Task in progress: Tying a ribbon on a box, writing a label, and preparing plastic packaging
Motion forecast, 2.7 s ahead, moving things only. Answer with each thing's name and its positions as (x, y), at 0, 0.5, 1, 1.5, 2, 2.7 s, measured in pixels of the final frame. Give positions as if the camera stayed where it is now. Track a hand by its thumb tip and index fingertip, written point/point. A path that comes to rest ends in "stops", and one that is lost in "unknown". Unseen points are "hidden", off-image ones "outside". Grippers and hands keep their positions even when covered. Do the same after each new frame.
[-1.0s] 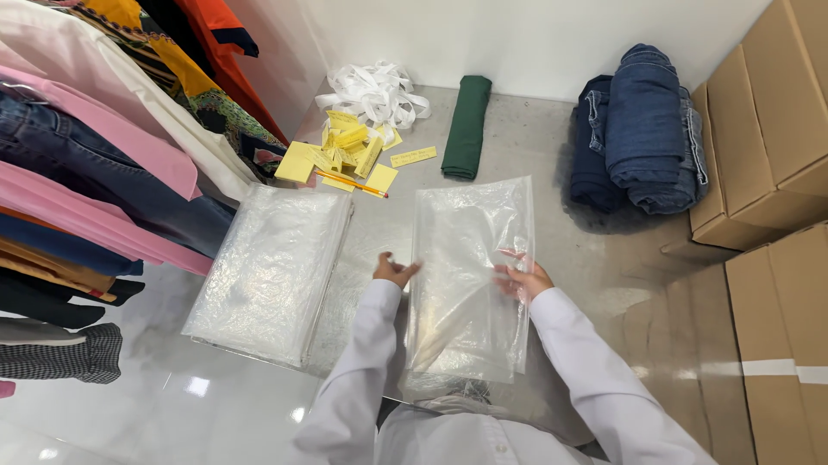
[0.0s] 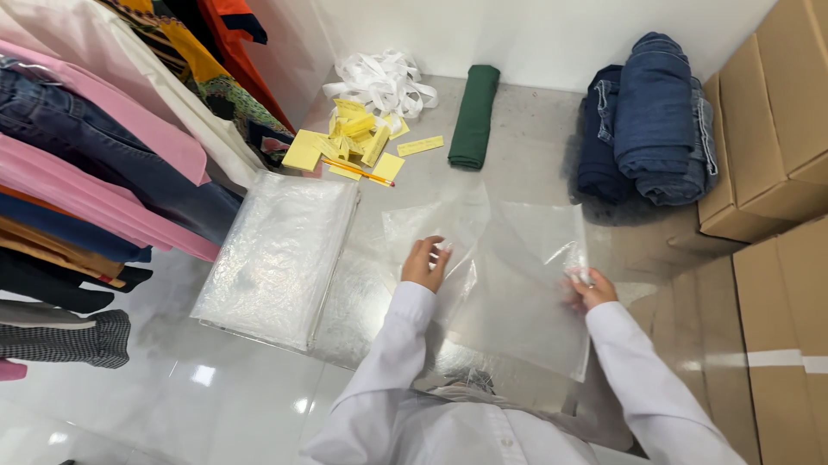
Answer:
clear plastic bag: (498, 278) (492, 287) (469, 296) (433, 262) (442, 267) (433, 266)
left hand: (451, 249)/(443, 241) (406, 273)/(371, 258) (357, 233)/(355, 234) (313, 207)/(309, 209) (500, 231)/(492, 233) (520, 239)/(509, 243)
right hand: (569, 276)/(572, 266) (593, 280)/(594, 274) (580, 275)/(582, 272) (539, 260)/(545, 259) (531, 244)/(527, 237) (521, 248)/(514, 244)

